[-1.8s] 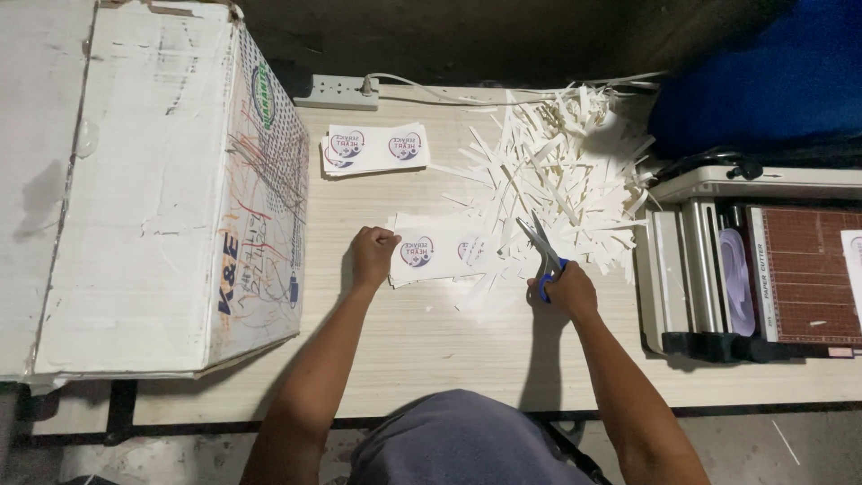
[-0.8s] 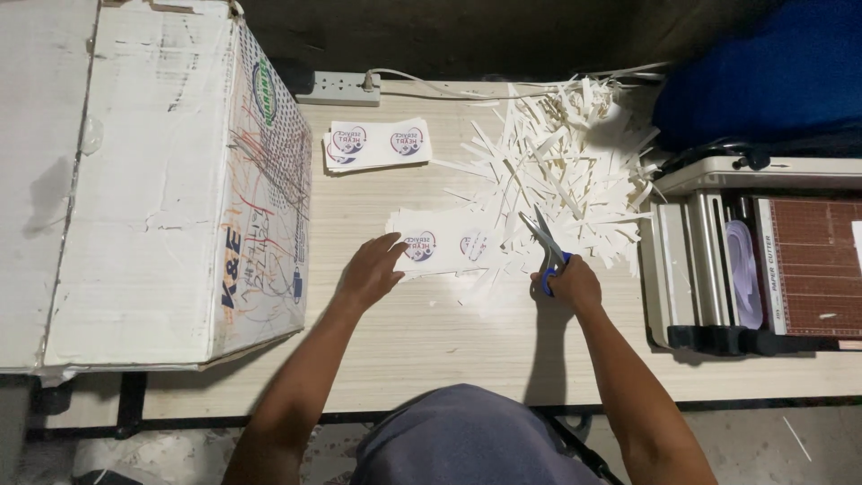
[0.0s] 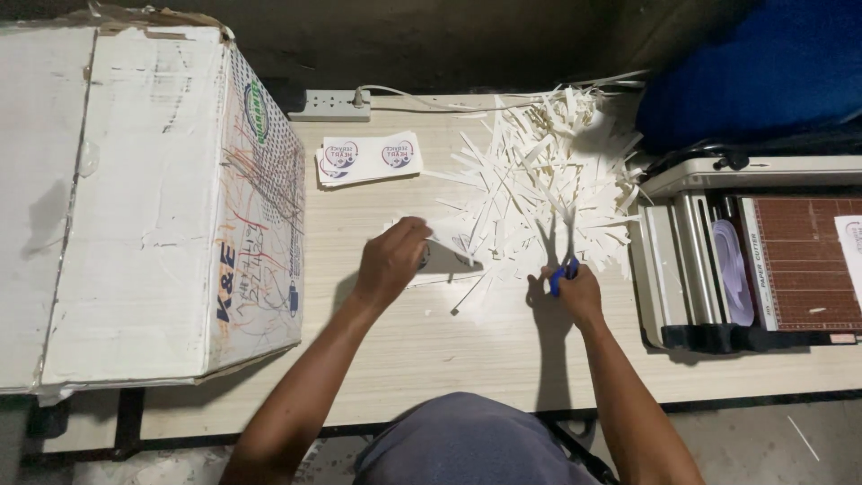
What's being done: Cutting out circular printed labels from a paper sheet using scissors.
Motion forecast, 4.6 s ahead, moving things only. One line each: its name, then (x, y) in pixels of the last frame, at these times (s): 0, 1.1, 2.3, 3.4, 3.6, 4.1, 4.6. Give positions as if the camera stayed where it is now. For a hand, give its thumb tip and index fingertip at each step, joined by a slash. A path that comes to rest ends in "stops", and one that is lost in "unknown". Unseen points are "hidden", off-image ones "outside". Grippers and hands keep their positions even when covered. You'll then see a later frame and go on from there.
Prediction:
blue-handled scissors: (560, 256) (538, 241) (476, 270) (515, 251) (540, 235) (499, 258) (478, 274)
paper sheet with two round logos: (439, 242) (444, 236) (390, 205) (423, 208) (457, 203) (445, 168) (443, 149)
left hand: (423, 242)/(428, 233) (469, 269)/(461, 247) (455, 211)/(449, 203) (472, 240)/(470, 224) (469, 265)/(467, 261) (458, 223)/(451, 209) (455, 207)/(447, 192)
right hand: (540, 273)/(558, 282) (506, 260)/(506, 262) (454, 294)/(462, 304) (483, 273)/(486, 281) (506, 254)/(510, 254) (478, 279)/(479, 281) (457, 304)/(463, 308)

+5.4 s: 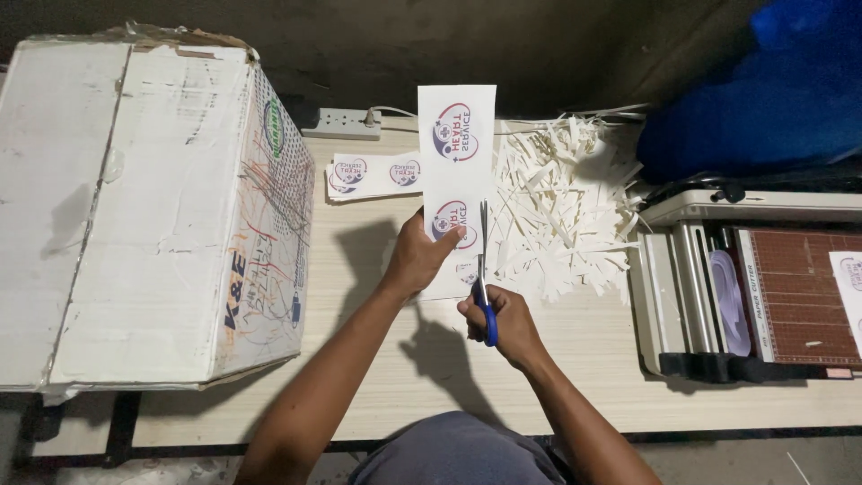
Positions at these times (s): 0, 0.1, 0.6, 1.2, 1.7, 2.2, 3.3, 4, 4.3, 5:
blue-handled scissors: (483, 276) (484, 274) (488, 265) (500, 255) (512, 244) (507, 243) (560, 236) (493, 268) (470, 285) (478, 279)
paper sheet with two round logos: (455, 175) (462, 178) (463, 181) (476, 199) (484, 212) (480, 217) (473, 240) (399, 222) (398, 213) (409, 216)
left hand: (463, 231)/(455, 219) (465, 235)/(458, 216) (468, 237)/(460, 223) (477, 255)/(469, 236) (483, 268)/(476, 251) (477, 275)/(476, 256) (423, 263)/(424, 219) (450, 230)/(447, 225) (452, 220)/(449, 216) (461, 226)/(459, 219)
right hand: (459, 304)/(468, 313) (460, 299)/(469, 308) (463, 290)/(471, 301) (473, 274)/(474, 284) (484, 262)/(480, 269) (478, 260)/(479, 270) (524, 253)/(530, 260) (469, 292)/(472, 295) (448, 316)/(455, 319) (455, 304)/(464, 315)

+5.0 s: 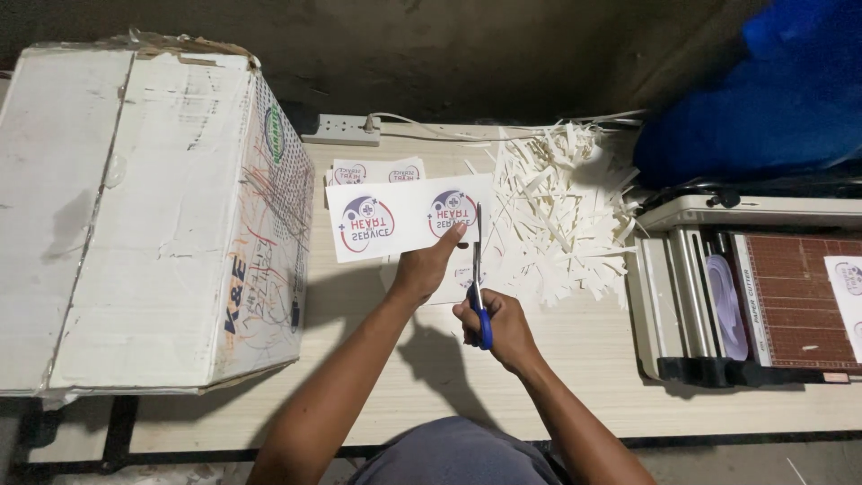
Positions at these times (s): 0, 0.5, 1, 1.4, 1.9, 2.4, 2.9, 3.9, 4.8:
blue-handled scissors: (478, 280) (496, 267) (549, 248) (531, 253) (474, 298) (470, 295) (474, 290) (482, 278) (500, 261)
paper sheet with two round logos: (409, 218) (432, 224) (453, 232) (480, 217) (438, 183) (438, 178) (443, 182) (460, 200) (479, 223)
left hand: (461, 227)/(459, 221) (481, 242)/(480, 239) (475, 283)/(473, 282) (481, 266)/(473, 246) (450, 225)/(442, 206) (451, 226)/(442, 206) (455, 228)/(448, 210) (465, 245)/(461, 229) (478, 272)/(474, 256)
right hand: (455, 305)/(464, 316) (470, 292)/(476, 305) (518, 264)/(519, 261) (499, 270)/(502, 273) (454, 327)/(458, 329) (451, 325)/(456, 327) (452, 316)/(460, 326) (458, 302)/(467, 313) (471, 283)/(476, 296)

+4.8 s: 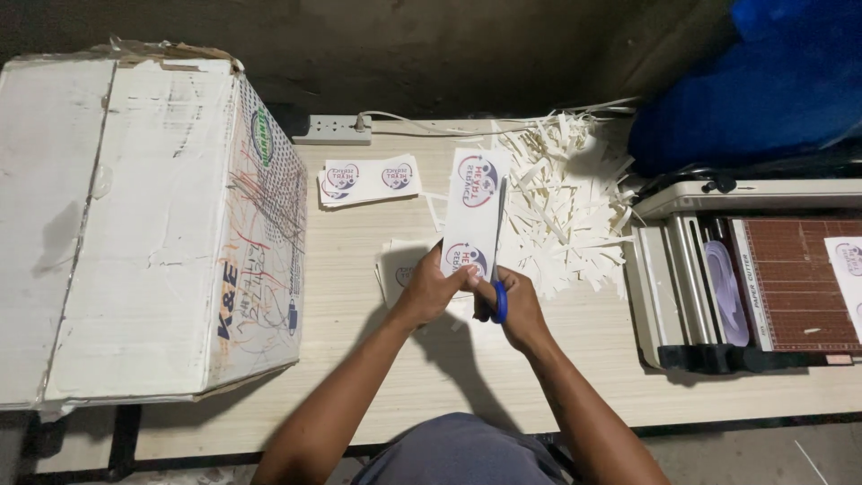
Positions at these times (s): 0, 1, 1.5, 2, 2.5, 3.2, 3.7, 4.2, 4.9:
blue-handled scissors: (497, 256) (514, 243) (552, 248) (534, 267) (532, 268) (532, 267) (531, 266) (529, 268) (549, 241)
paper sheet with two round logos: (474, 218) (476, 241) (463, 258) (373, 198) (368, 175) (361, 177) stops
paper sheet with two round logos: (431, 275) (431, 275) (431, 275) (431, 275) (431, 275) (431, 275) (431, 275) (441, 257) (455, 252)
left hand: (474, 267)/(471, 252) (475, 289)/(475, 267) (425, 266)/(423, 252) (348, 213)/(349, 208) (341, 187)/(337, 185) (407, 279)/(394, 251) (408, 281)/(391, 251) (417, 256)/(412, 254) (397, 244)/(398, 241)
right hand: (468, 279)/(474, 292) (486, 263)/(485, 272) (516, 269)/(523, 269) (520, 282)/(537, 289) (527, 297)/(545, 291) (518, 290)/(545, 290) (519, 290)/(545, 289) (518, 292)/(542, 290) (518, 260)/(521, 261)

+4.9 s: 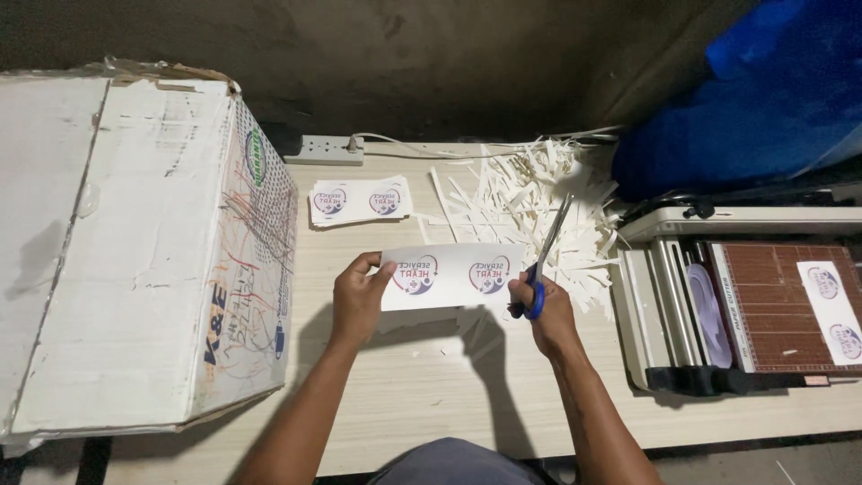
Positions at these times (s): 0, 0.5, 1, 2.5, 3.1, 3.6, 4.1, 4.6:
blue-handled scissors: (541, 264) (518, 269) (459, 315) (474, 301) (486, 291) (523, 270) (488, 289) (466, 305)
paper sheet with two round logos: (451, 275) (415, 288) (365, 250) (396, 250) (415, 251) (451, 238) (427, 200) (427, 190)
left hand: (392, 267)/(393, 264) (457, 305)/(458, 288) (422, 249)/(424, 242) (450, 260)/(450, 253) (465, 268)/(461, 263) (457, 296)/(459, 283) (440, 258)/(434, 246) (438, 251)/(431, 235)
right hand: (512, 283)/(514, 283) (484, 291)/(489, 294) (438, 347)/(443, 341) (451, 326)/(458, 334) (462, 312)/(469, 323) (493, 294)/(499, 291) (466, 307)/(467, 308) (445, 335)/(452, 338)

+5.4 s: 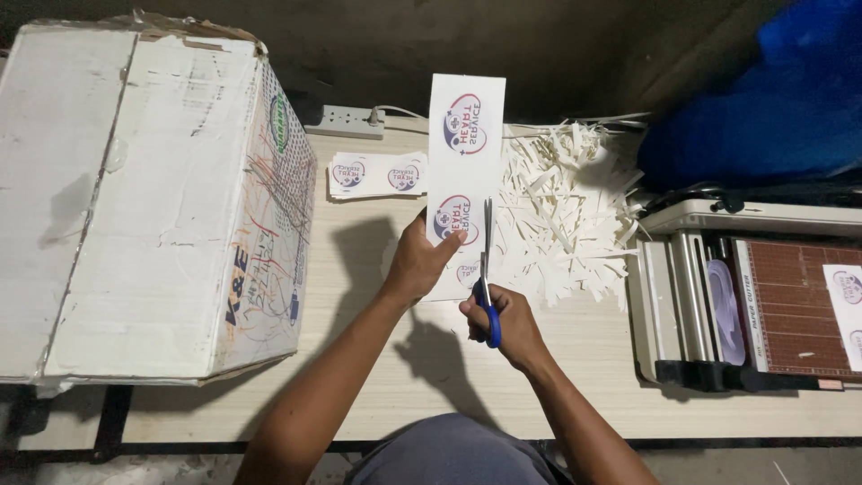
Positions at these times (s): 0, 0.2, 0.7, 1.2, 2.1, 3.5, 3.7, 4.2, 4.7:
blue-handled scissors: (486, 278) (490, 270) (493, 265) (502, 252) (514, 238) (608, 240) (590, 245) (530, 254) (477, 296)
paper sheet with two round logos: (463, 166) (469, 178) (471, 182) (481, 196) (487, 210) (498, 250) (489, 245) (431, 248) (401, 220)
left hand: (465, 232)/(456, 214) (467, 242)/(458, 220) (471, 243)/(463, 227) (478, 259)/(472, 246) (478, 273)/(477, 254) (444, 264)/(448, 251) (455, 282)/(452, 243) (485, 268)/(481, 257) (460, 231)/(457, 227)
right hand: (461, 304)/(470, 313) (464, 295)/(470, 303) (466, 288)/(474, 301) (475, 275)/(476, 283) (485, 258)/(480, 257) (566, 260)/(571, 261) (552, 264)/(553, 264) (501, 271)/(505, 275) (453, 328)/(460, 329)

